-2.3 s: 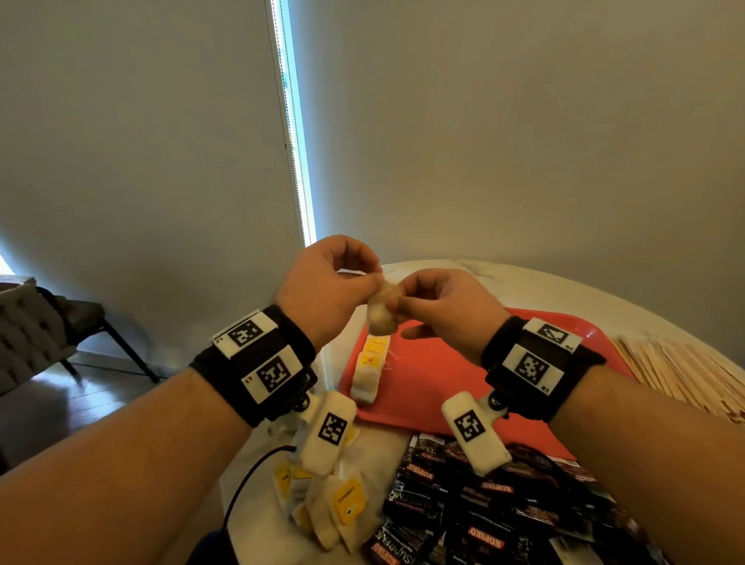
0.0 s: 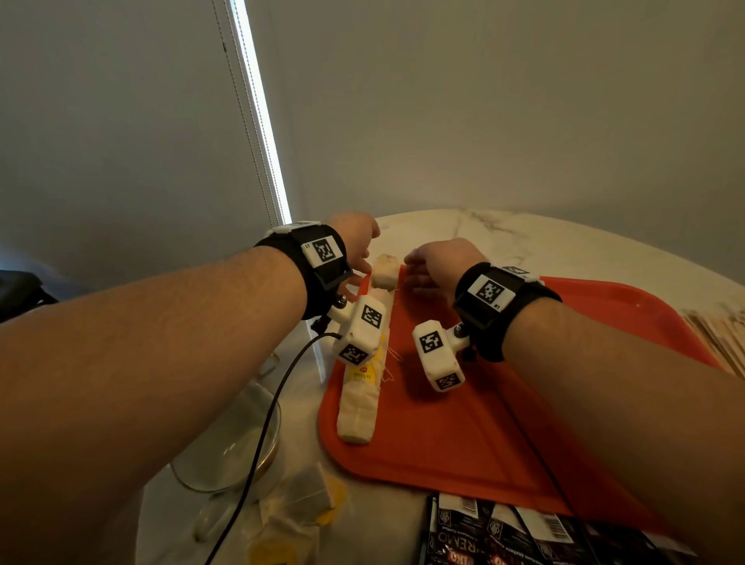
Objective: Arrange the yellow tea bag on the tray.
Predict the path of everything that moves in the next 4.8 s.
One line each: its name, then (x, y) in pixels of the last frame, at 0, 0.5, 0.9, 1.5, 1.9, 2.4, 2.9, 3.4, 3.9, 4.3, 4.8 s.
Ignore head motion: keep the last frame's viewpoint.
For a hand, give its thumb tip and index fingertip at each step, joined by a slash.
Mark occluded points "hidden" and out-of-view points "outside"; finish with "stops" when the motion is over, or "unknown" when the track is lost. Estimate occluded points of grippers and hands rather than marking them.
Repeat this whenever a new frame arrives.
bunch of yellow-tagged tea bags: (296, 520) (296, 520) (296, 520) (326, 466) (330, 457) (220, 461) (202, 450) (179, 458) (241, 370) (371, 285) (408, 291)
tea bag: hidden hidden hidden hidden hidden hidden outside outside (338, 473) (423, 345) (460, 288)
left hand: (378, 236)/(372, 258) (377, 237)/(366, 258) (342, 180)/(351, 187) outside outside outside outside outside (155, 519)/(185, 455) (372, 326)/(392, 293) (431, 295)/(425, 280)
right hand: (408, 259)/(403, 268) (406, 264)/(399, 271) (377, 267)/(377, 268) outside/(265, 497) outside/(246, 517) outside/(252, 533) (286, 546)/(299, 508) outside/(264, 552) (329, 437)/(333, 423) (433, 332)/(420, 327) (460, 271)/(450, 272)

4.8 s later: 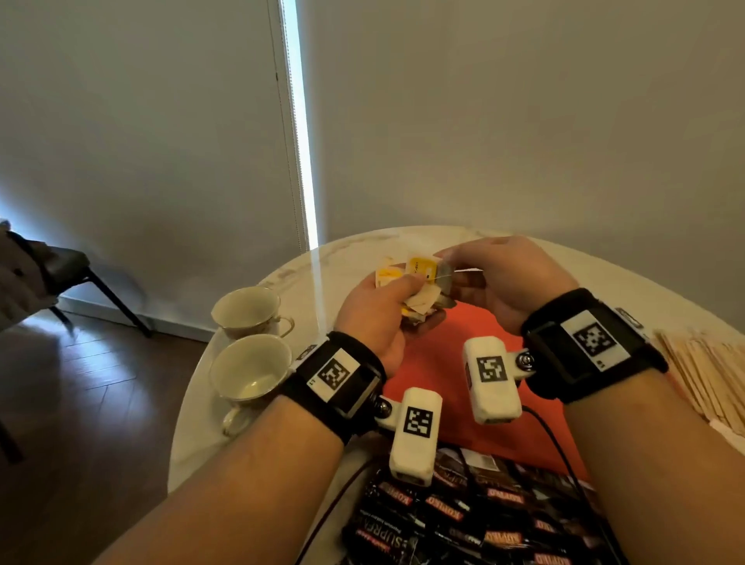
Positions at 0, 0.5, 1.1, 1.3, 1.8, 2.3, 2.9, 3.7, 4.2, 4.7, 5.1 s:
bunch of yellow-tagged tea bags: (410, 291) (401, 291) (395, 289) (410, 293) (409, 294) (388, 258) (314, 206) (345, 233) (388, 263) (374, 258) (363, 241)
tea bag: (442, 277) (440, 270) (444, 260) (449, 260) (437, 255) (416, 234) (389, 275) (379, 283) stops
yellow-tagged tea bag: hidden hidden hidden hidden hidden hidden hidden hidden hidden (445, 240) (402, 230)
left hand: (421, 283)/(417, 272) (408, 287)/(412, 277) (400, 279)/(405, 267) (416, 286)/(416, 266) (421, 284)/(421, 267) (418, 242)/(416, 241) (316, 211)/(311, 193) (345, 234)/(343, 219) (405, 250)/(400, 240) (385, 246)/(383, 238) (388, 218)/(380, 223)
right hand: (444, 264)/(436, 265) (443, 248)/(455, 233) (454, 248)/(451, 225) (452, 247)/(449, 230) (441, 244)/(440, 229) (424, 248)/(428, 219) (396, 280)/(402, 272) (398, 277)/(394, 283) (411, 268)/(411, 252) (449, 254)/(443, 241) (401, 244)/(403, 241)

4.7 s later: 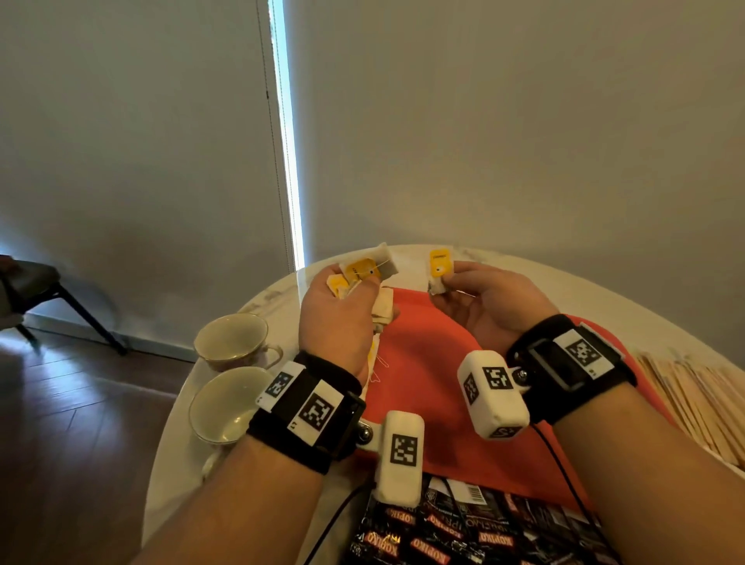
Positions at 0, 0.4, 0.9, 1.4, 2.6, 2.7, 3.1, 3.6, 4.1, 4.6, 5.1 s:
bunch of yellow-tagged tea bags: (365, 283) (355, 268) (314, 249) (312, 252) (324, 285) (331, 278) (347, 267) (325, 269) (310, 273) (317, 292) (346, 311)
yellow-tagged tea bag: (440, 269) (397, 262) (381, 268) (368, 316) stops
yellow-tagged tea bag: hidden hidden hidden hidden (415, 261) (417, 257) (396, 261) (376, 265) (363, 333) stops
left hand: (378, 274)/(376, 267) (382, 248)/(374, 252) (336, 248)/(321, 239) (334, 256)/(317, 244) (357, 278)/(351, 267) (361, 266)/(358, 256) (386, 254)/(381, 253) (358, 261)/(351, 257) (342, 262)/(331, 255) (340, 271)/(335, 270) (338, 259)/(357, 287)
right hand: (443, 282)/(437, 269) (395, 273)/(397, 270) (384, 287)/(394, 273) (372, 328)/(380, 323) (419, 270)/(416, 265) (419, 268)/(414, 263) (384, 275)/(379, 267) (381, 284)/(388, 266) (376, 345)/(380, 340) (379, 335)/(380, 343) (334, 329)/(352, 295)

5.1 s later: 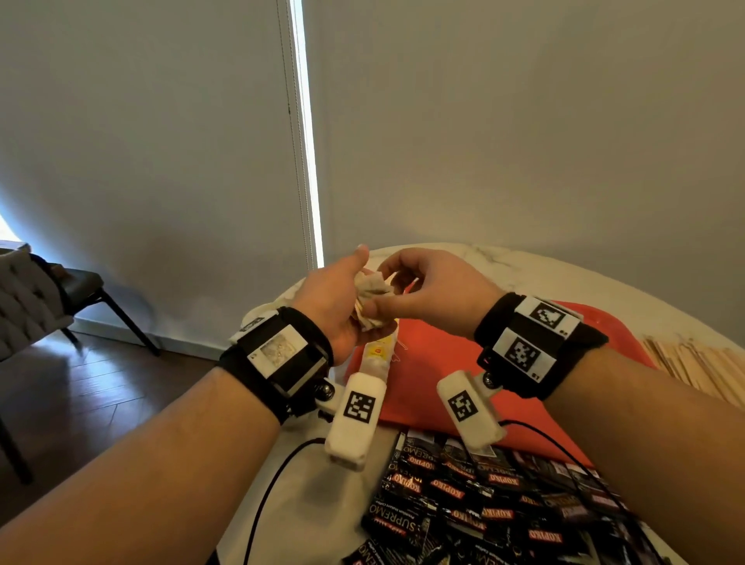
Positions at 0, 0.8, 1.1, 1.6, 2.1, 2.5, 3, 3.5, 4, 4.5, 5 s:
bunch of yellow-tagged tea bags: (370, 295) (350, 304) (335, 301) (338, 271) (331, 278) (326, 280) (340, 295) (349, 301) (337, 280) (319, 278) (315, 292)
yellow-tagged tea bag: hidden (369, 283) (389, 258) (374, 258) (393, 299) (381, 326) stops
tea bag: hidden hidden hidden hidden hidden hidden hidden (368, 270) (377, 288) (382, 324) (374, 338)
left hand: (363, 250)/(379, 274) (356, 253)/(378, 289) (352, 260)/(345, 268) (368, 252)/(358, 248) (349, 253)/(344, 254) (341, 259)/(337, 257) (340, 280)/(351, 278) (349, 235)/(377, 274) (369, 274)/(366, 267) (351, 275)/(347, 268) (341, 273)/(337, 275)
right hand: (362, 306)/(376, 279) (378, 267)/(375, 266) (397, 239)/(394, 240) (381, 270)/(382, 234) (399, 310)/(412, 292) (385, 336)/(395, 327) (387, 288)/(387, 281) (391, 272)/(390, 265) (389, 289)/(385, 282) (398, 333)/(397, 327) (391, 351)/(390, 352)

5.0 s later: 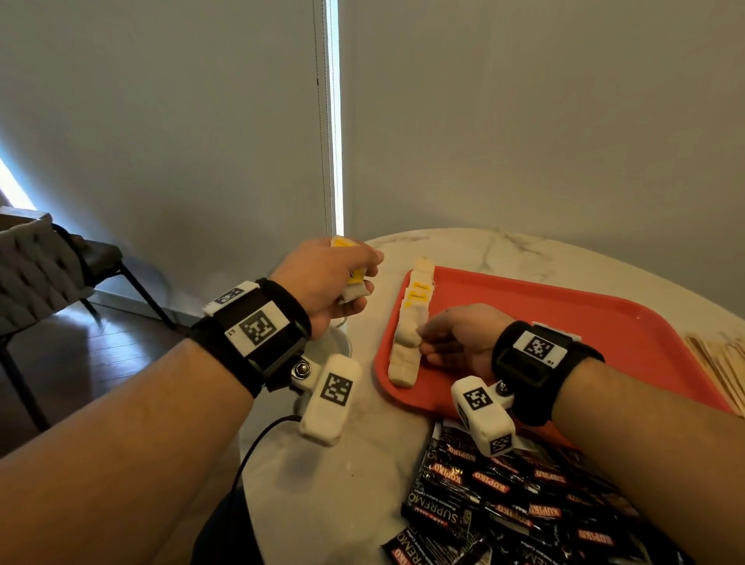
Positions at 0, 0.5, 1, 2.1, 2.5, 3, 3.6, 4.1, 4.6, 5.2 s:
bunch of yellow-tagged tea bags: (350, 273) (388, 313) (397, 298) (365, 254) (357, 259) (366, 281) (455, 318) (466, 310) (464, 310) (437, 303)
yellow-tagged tea bag: hidden (387, 320) (416, 297) (410, 346) (398, 357) (399, 358) hidden hidden hidden hidden
yellow-tagged tea bag: hidden hidden hidden hidden hidden hidden (459, 304) (488, 269) (482, 263) (461, 255)
left hand: (379, 254)/(374, 256) (392, 244)/(416, 292) (412, 230)/(429, 278) (398, 251)/(393, 250) (389, 250)/(385, 251) (378, 251)/(387, 261) (457, 244)/(477, 298) (462, 242)/(486, 271) (481, 272)/(477, 272) (432, 288)/(431, 274)
right hand: (423, 337)/(422, 338) (425, 270)/(430, 276) (421, 295)/(426, 284) (422, 361)/(423, 350) (405, 371)/(412, 366) (417, 349)/(416, 358) (462, 300)/(462, 291) (497, 261)/(507, 256) (486, 272)/(493, 254) (465, 263)/(475, 257)

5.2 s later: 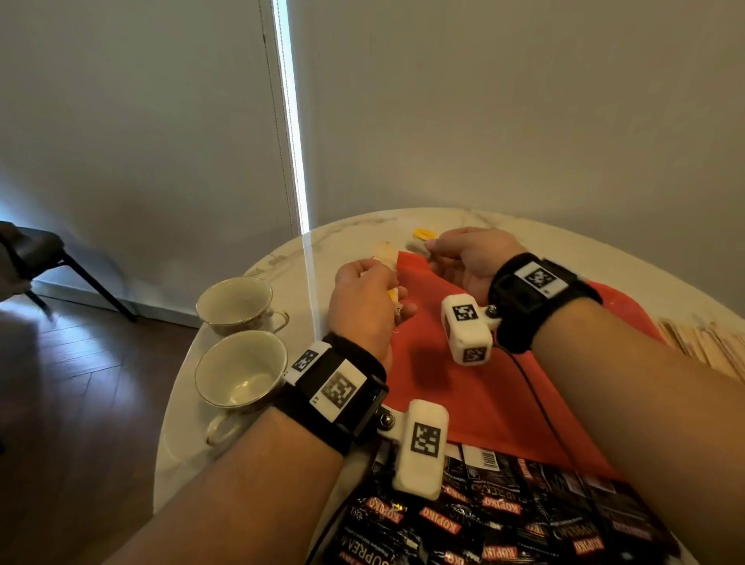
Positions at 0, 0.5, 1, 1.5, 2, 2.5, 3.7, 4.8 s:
bunch of yellow-tagged tea bags: (393, 297) (372, 274) (375, 274) (388, 271) (405, 298) (394, 294) (389, 277) (376, 285)
yellow-tagged tea bag: (421, 241) (384, 253) (385, 254) (388, 248) stops
yellow-tagged tea bag: hidden hidden hidden hidden (403, 261) (412, 250) (401, 236) (396, 266)
left hand: (387, 281)/(387, 264) (379, 291)/(373, 259) (381, 291)/(377, 260) (399, 276)/(377, 252) (407, 292)/(389, 249) (394, 262)/(410, 257) (385, 235)/(394, 238) (366, 263)/(371, 248)
right hand: (427, 249)/(437, 243) (392, 257)/(395, 251) (395, 254)/(395, 254) (404, 245)/(401, 246) (411, 253)/(416, 252) (406, 268)/(414, 255) (404, 222)/(407, 222) (400, 280)/(401, 276)

